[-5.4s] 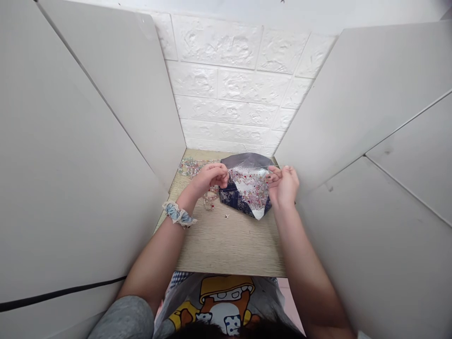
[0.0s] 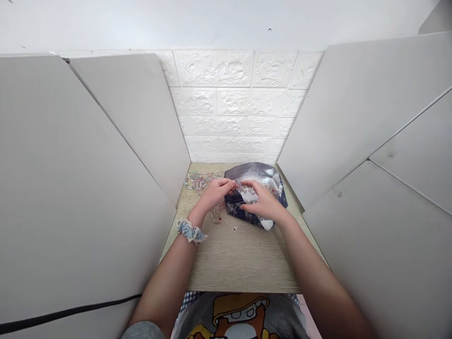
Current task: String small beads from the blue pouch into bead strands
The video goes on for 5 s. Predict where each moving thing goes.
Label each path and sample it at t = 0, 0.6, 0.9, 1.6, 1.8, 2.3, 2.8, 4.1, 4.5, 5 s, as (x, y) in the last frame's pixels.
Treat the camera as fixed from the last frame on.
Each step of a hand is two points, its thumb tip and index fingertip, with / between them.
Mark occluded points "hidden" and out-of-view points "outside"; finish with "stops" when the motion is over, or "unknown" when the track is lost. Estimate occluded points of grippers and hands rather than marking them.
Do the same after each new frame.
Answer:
clear beading string: (236, 186) (246, 178) (251, 165) (246, 175) (246, 173) (246, 174) (245, 173) (247, 177) stops
left hand: (237, 182)/(239, 189) (248, 176)/(245, 186) (255, 162)/(249, 174) (244, 178)/(238, 185) (245, 174)/(239, 184) (239, 175)/(238, 183) (243, 174)/(242, 182) (247, 176)/(246, 183) (249, 178)/(248, 185) (251, 181)/(248, 188)
right hand: (244, 205)/(242, 184) (248, 179)/(244, 172) (257, 162)/(252, 167) (256, 177)/(255, 182) (254, 176)/(254, 181) (260, 176)/(257, 180) (257, 194)/(256, 188) (254, 173)/(251, 171) stops

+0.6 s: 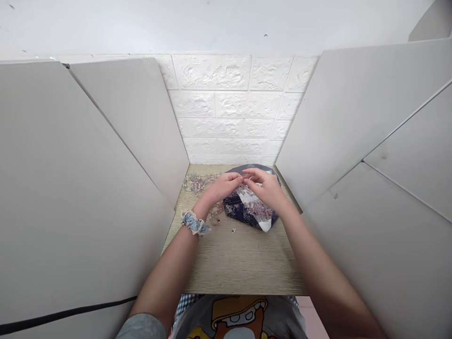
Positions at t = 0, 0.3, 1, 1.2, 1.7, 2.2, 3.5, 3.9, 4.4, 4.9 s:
clear beading string: (244, 180) (249, 166) (244, 177) (244, 175) (244, 175) (243, 175) (245, 179) stops
left hand: (246, 178)/(243, 188) (252, 164)/(246, 176) (242, 179)/(236, 186) (243, 176)/(237, 185) (237, 177)/(236, 184) (241, 176)/(240, 184) (245, 178)/(244, 185) (247, 180)/(246, 187) (249, 183)/(246, 190) (247, 185)/(241, 194)
right hand: (246, 181)/(242, 173) (254, 164)/(250, 168) (253, 178)/(253, 184) (252, 178)/(252, 183) (258, 178)/(255, 182) (255, 195)/(254, 190) (252, 174)/(249, 173) (252, 175)/(250, 174) (250, 177)/(250, 175) (247, 179)/(247, 177)

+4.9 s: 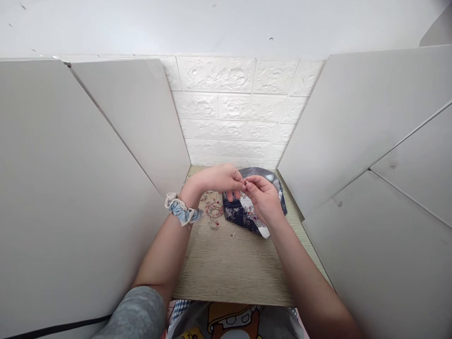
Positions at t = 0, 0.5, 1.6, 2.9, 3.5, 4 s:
clear beading string: (244, 185) (244, 186) (245, 185) (253, 187) (261, 186) (260, 183)
dark red bead: (245, 183) (244, 184) hidden (253, 189) (260, 187) (261, 185)
left hand: (247, 190)/(241, 198) (247, 191)/(239, 199) (248, 190)/(243, 197) (240, 181)/(235, 191) (226, 152)/(232, 165) (234, 169)/(229, 179)
right hand: (248, 183)/(248, 181) (247, 185)/(247, 182) (245, 187)/(244, 183) (266, 176)/(265, 178) (271, 176)/(272, 180) (272, 174)/(271, 175)

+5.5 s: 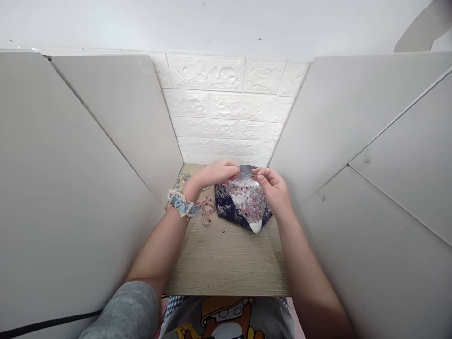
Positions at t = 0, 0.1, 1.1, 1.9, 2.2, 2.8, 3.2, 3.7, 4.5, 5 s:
clear beading string: (247, 172) (248, 172) (247, 178) (239, 180) (239, 180) (241, 179) (240, 179) (240, 180) (239, 181) (238, 183)
left hand: (238, 175)/(236, 181) (240, 173)/(239, 180) (247, 180)/(242, 185) (238, 183)/(237, 185) (237, 183)/(237, 186) (242, 180)/(239, 186) (241, 180)/(238, 187) (241, 182)/(237, 187) (240, 185)/(236, 190) (241, 186)/(236, 191)
right hand: (258, 176)/(257, 178) (260, 175)/(259, 176) (253, 180)/(250, 180) (242, 205)/(239, 208) (240, 198)/(238, 201) (250, 179)/(247, 179) (247, 180)/(247, 178) (246, 182)/(247, 179) (241, 185)/(243, 180) (242, 186)/(241, 182)

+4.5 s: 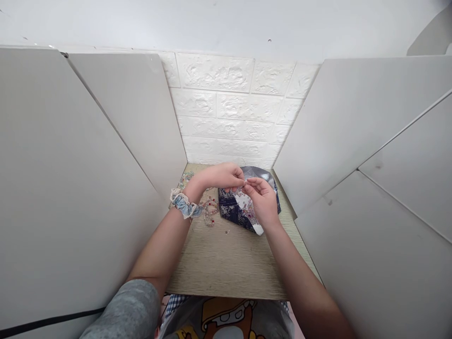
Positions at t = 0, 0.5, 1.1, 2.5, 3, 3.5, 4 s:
clear beading string: (244, 182) (243, 184) (246, 185) (254, 174) (251, 172) (250, 183) (254, 180)
left hand: (245, 185)/(240, 191) (246, 187)/(240, 192) (251, 187)/(244, 193) (238, 175)/(238, 183) (227, 169)/(229, 174) (236, 162)/(234, 167) (260, 181)/(250, 188)
right hand: (246, 186)/(248, 181) (247, 187)/(246, 183) (246, 188)/(242, 186) (279, 177)/(279, 181) (278, 176)/(278, 180) (254, 186)/(251, 186) (256, 184)/(252, 184)

